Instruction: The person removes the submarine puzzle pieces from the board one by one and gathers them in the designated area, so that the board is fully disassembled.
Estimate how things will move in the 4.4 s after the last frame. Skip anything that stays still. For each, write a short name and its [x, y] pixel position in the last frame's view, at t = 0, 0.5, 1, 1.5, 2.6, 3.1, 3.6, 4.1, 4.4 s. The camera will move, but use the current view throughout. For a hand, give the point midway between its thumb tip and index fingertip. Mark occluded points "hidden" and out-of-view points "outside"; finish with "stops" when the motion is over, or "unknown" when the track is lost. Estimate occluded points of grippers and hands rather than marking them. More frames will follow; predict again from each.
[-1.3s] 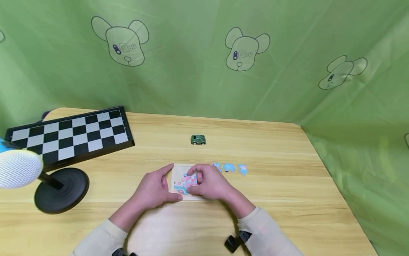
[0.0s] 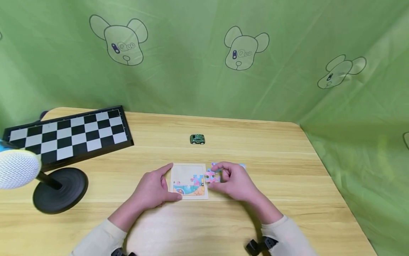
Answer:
pink puzzle piece: [212, 176] [219, 178] [228, 180] [230, 181] hidden hidden hidden [231, 180] [231, 180]
right hand: [220, 178] [230, 179] [237, 181] [240, 182] [220, 180] [208, 182] [204, 182] stops

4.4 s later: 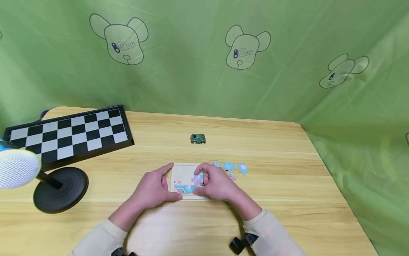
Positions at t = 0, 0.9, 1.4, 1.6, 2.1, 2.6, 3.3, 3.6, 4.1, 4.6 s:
blue and pink puzzle piece: [199, 180] [198, 180] [197, 181] [198, 182] [209, 180] [224, 180] [238, 181] [242, 181] stops
right hand: [204, 183] [207, 180] [211, 182] [212, 182] [223, 181] [236, 181] [251, 183] [255, 182] [257, 182] [251, 179]

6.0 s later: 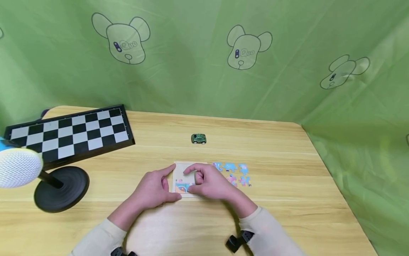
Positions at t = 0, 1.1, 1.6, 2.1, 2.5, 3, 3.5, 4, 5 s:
orange and teal corner puzzle piece with pink tab: [181, 188] [181, 187] [181, 184] [181, 184] [182, 184] [193, 188] [210, 191] [219, 196] hidden
right hand: [196, 181] [192, 185] [193, 181] [193, 185] [194, 184] [204, 189] [221, 193] [231, 197] [216, 189]

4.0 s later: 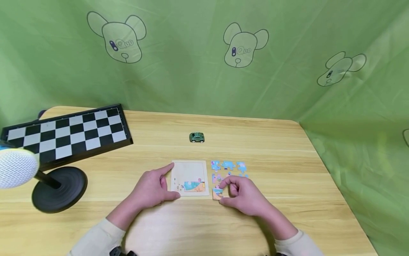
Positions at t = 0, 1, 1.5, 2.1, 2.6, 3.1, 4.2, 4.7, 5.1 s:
teal edge puzzle piece: [190, 186] [190, 186] [190, 186] [191, 186] [188, 188] [188, 189] [222, 192] [232, 195] [233, 194]
right hand: [229, 195] [214, 187] [204, 184] [204, 186] [203, 186] [201, 189] [234, 194] [243, 197] [245, 196]

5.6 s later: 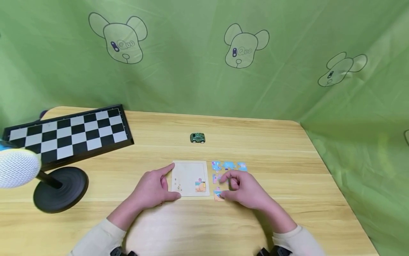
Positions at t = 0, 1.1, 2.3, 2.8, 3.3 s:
mostly orange corner puzzle piece: [201, 187] [200, 183] [215, 184] [234, 188] [245, 193]
right hand: [230, 188] [211, 183] [227, 184] [245, 189] [256, 193]

